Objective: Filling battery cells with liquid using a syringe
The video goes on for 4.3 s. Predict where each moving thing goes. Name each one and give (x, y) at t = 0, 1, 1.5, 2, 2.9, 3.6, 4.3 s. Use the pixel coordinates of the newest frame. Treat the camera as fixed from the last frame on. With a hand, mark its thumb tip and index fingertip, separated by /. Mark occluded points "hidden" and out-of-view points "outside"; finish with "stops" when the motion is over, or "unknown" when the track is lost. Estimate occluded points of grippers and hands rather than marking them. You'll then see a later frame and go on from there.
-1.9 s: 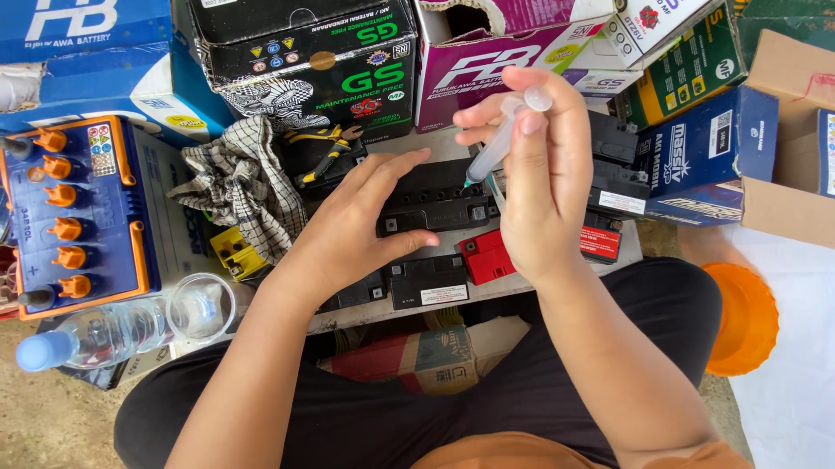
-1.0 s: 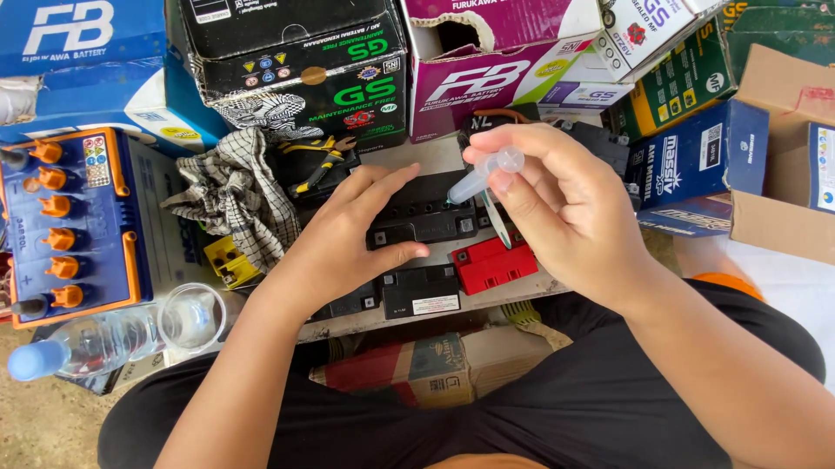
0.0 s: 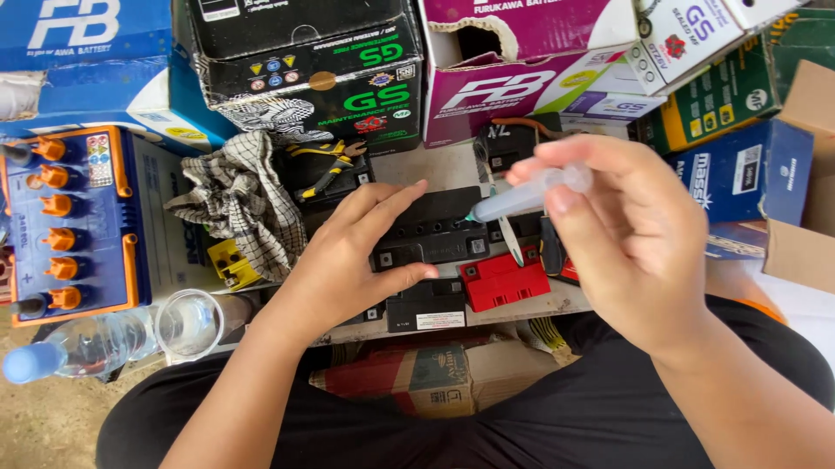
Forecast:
clear plastic syringe: (528, 197) (505, 199) (552, 190) (512, 201) (495, 198) (484, 193) (488, 185)
left hand: (430, 275)/(423, 186) (432, 287)/(418, 187) (432, 289)/(418, 190) (427, 285)/(418, 192) (456, 223)/(485, 198) (459, 218)/(482, 211) (466, 212)/(482, 211)
right hand: (555, 198)/(550, 151) (534, 197)/(529, 152) (590, 179)/(591, 136) (535, 200)/(537, 155) (515, 202)/(511, 168) (503, 188)/(495, 152) (506, 173)/(505, 141)

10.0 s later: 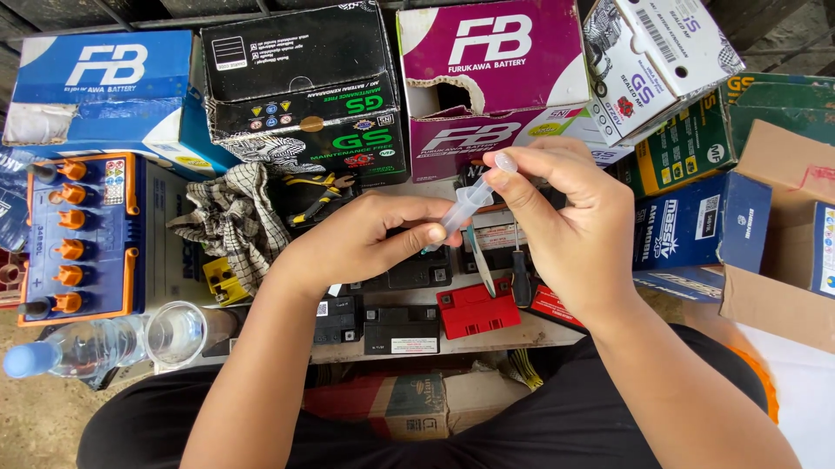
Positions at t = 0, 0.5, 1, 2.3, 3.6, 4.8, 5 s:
clear plastic syringe: (470, 202) (470, 207) (471, 210) (473, 207) (474, 208) (482, 215) (483, 215)
left hand: (439, 235)/(455, 236) (442, 239)/(455, 245) (442, 243)/(456, 244) (444, 241)/(460, 242) (444, 244)/(460, 245) stops
right hand: (488, 182)/(494, 156) (492, 188)/(494, 164) (492, 193)/(495, 165) (497, 181)/(501, 157) (505, 182)/(509, 158) (514, 184)/(521, 158) (518, 182)/(523, 157)

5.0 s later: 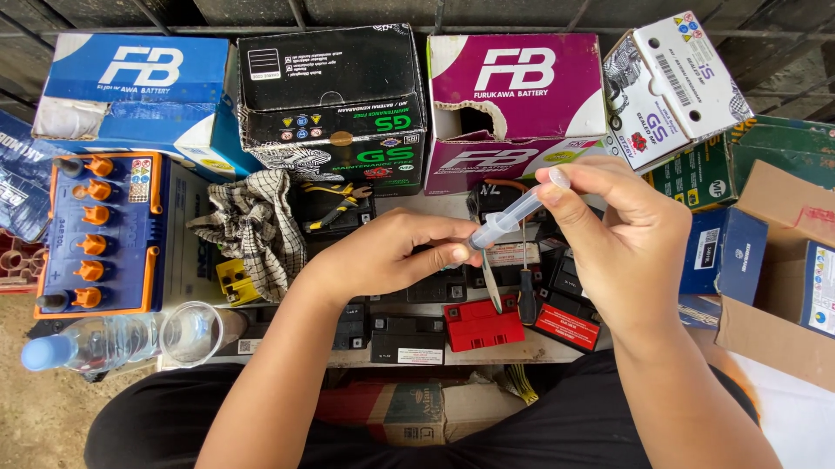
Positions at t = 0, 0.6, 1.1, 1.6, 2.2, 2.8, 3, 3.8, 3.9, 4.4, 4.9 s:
right hand: (538, 195)/(544, 172) (542, 194)/(547, 171) (547, 193)/(552, 171) (553, 191)/(561, 167) (558, 189)/(565, 168) stops

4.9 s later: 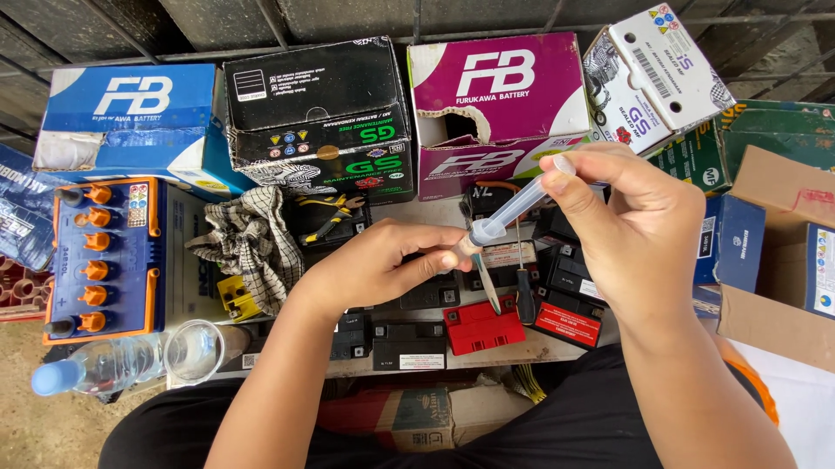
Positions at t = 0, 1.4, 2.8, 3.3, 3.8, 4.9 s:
clear plastic syringe: (498, 220) (498, 219) (494, 216) (473, 212) (583, 333) outside
left hand: (453, 262)/(468, 259) (451, 260)/(469, 250) (443, 255)/(462, 244) (432, 248)/(455, 237) (514, 318)/(531, 283) outside
right hand: (542, 181)/(548, 163) (548, 170)/(552, 157) (546, 179)/(549, 142) (474, 252)/(475, 213) (578, 322)/(607, 306) outside/(754, 462)

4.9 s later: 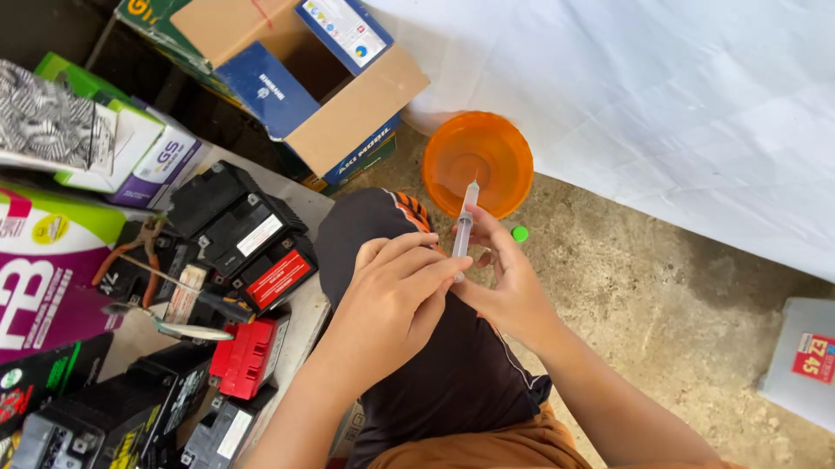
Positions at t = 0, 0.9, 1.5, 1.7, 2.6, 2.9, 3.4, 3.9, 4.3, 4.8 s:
clear plastic syringe: (465, 228) (458, 217) (464, 201) stops
left hand: (448, 287)/(465, 264) (435, 211)/(456, 197) (434, 198)/(453, 185) (435, 198)/(454, 184) (442, 195)/(455, 188) stops
right hand: (452, 281)/(465, 212) (432, 256)/(453, 204) (437, 225)/(463, 194) (435, 225)/(460, 193) (434, 219)/(456, 192) stops

